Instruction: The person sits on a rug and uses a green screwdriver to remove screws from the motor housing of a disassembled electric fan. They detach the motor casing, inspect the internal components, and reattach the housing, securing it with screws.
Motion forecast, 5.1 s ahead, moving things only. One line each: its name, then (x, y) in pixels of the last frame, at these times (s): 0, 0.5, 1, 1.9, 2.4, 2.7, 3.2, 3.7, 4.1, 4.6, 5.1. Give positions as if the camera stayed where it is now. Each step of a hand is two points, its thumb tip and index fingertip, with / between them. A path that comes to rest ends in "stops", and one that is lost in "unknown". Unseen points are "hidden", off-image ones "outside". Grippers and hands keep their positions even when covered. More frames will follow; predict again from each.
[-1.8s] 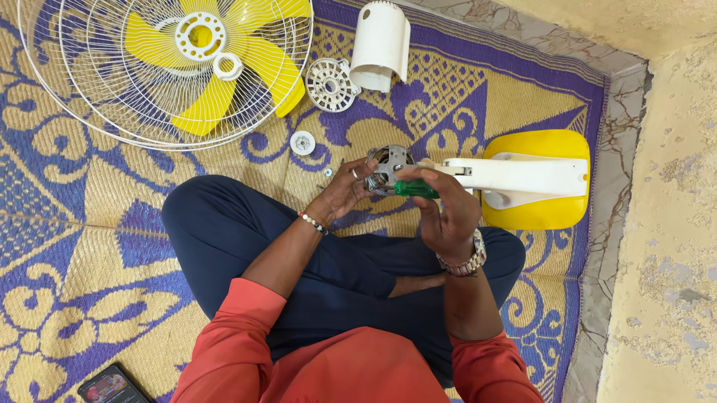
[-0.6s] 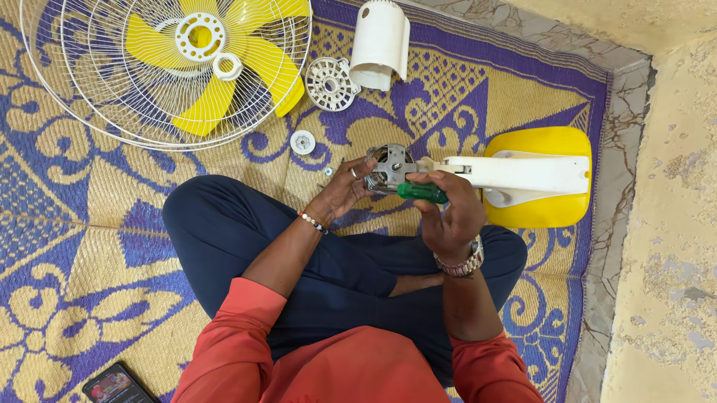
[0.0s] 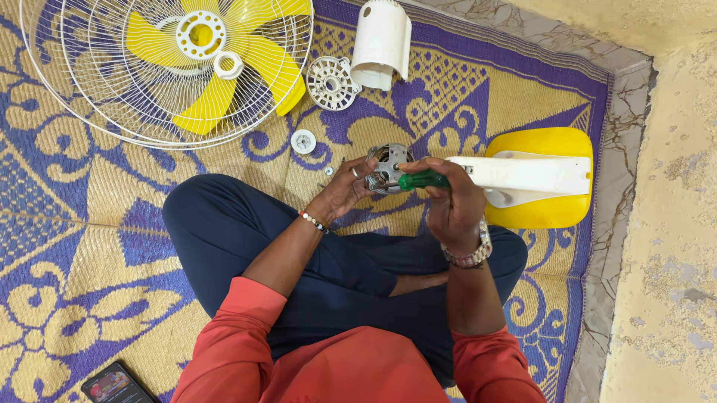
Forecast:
green screwdriver: (417, 180) (412, 182) (406, 181) (403, 185) (416, 196) (420, 193) (379, 184) (384, 189) (396, 192) (380, 196) (391, 194)
right hand: (432, 180)/(431, 159) (414, 182)/(423, 165) (403, 184)/(422, 164) (403, 189)/(431, 175) (422, 201)/(426, 171) (426, 194)/(431, 178) (386, 184)/(385, 171) (394, 188)/(394, 180) (393, 192)/(412, 180) (380, 200)/(389, 185) (391, 195)/(407, 183)

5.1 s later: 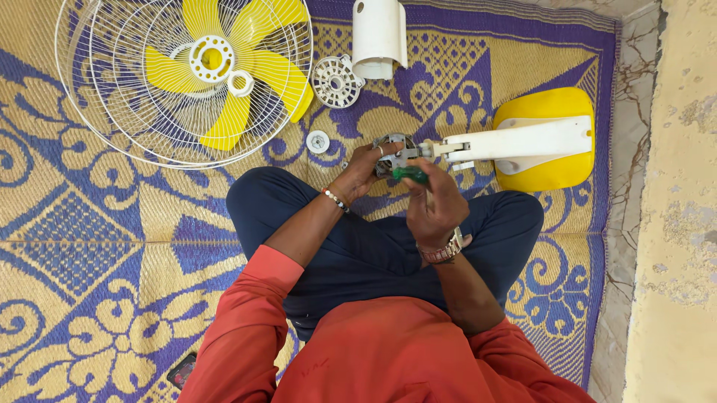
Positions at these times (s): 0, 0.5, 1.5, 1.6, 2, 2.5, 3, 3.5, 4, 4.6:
green screwdriver: (408, 174) (425, 169) (410, 177) (409, 177) (402, 182) (410, 176) (415, 172) (428, 174) (401, 185) (392, 189)
right hand: (408, 174)/(421, 161) (430, 170)/(444, 152) (411, 179)/(422, 163) (409, 180)/(421, 164) (400, 186)/(412, 169) (411, 177)/(423, 161) (417, 173)/(430, 154) (436, 175)/(449, 158) (401, 192)/(406, 172) (387, 189)/(393, 179)

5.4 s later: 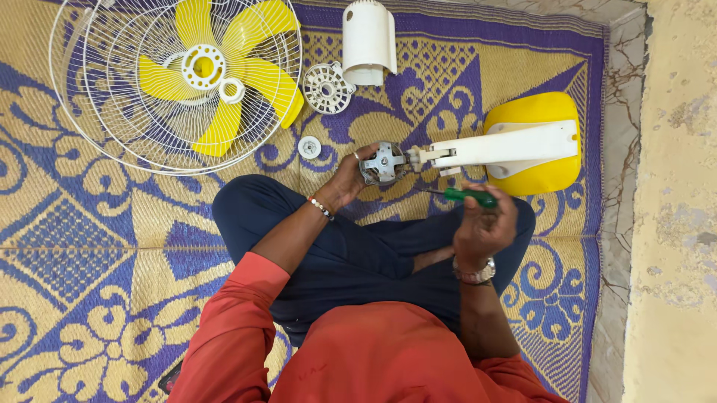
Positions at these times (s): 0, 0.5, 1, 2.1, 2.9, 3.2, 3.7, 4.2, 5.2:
green screwdriver: (463, 196) (417, 203) (467, 190) (393, 137) (385, 132) (385, 131) (381, 133) (380, 131) (387, 137)
left hand: (374, 143)/(388, 147) (361, 134)/(387, 148) (363, 140)/(382, 148) stops
right hand: (470, 196)/(488, 187) (417, 203)/(419, 196) (471, 197)/(499, 179) (390, 136)/(406, 115) (387, 134)/(390, 107) (382, 129)/(393, 107) (381, 130)/(386, 113) (384, 126)/(387, 113) (382, 137)/(398, 120)

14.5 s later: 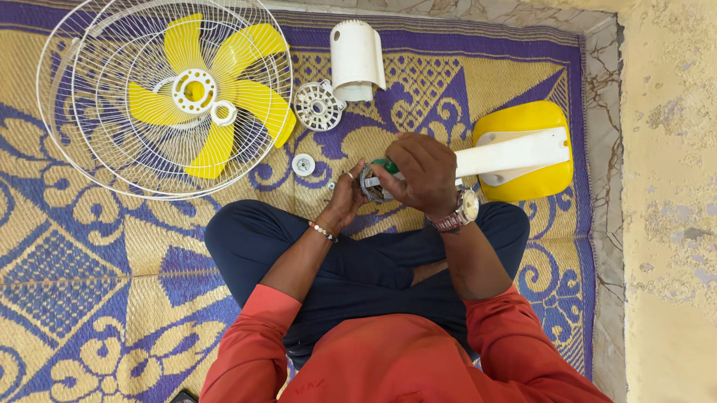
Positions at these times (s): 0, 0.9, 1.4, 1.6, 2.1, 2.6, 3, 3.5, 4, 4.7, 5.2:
right hand: (371, 165)/(387, 148) (400, 163)/(389, 151) (392, 168)/(388, 148) (382, 163)/(387, 139) (381, 171)/(400, 145) (394, 161)/(394, 140) (391, 166)/(396, 142) (387, 167)/(397, 146) (392, 167)/(398, 143) (393, 159)/(400, 139) (389, 159)/(399, 144)

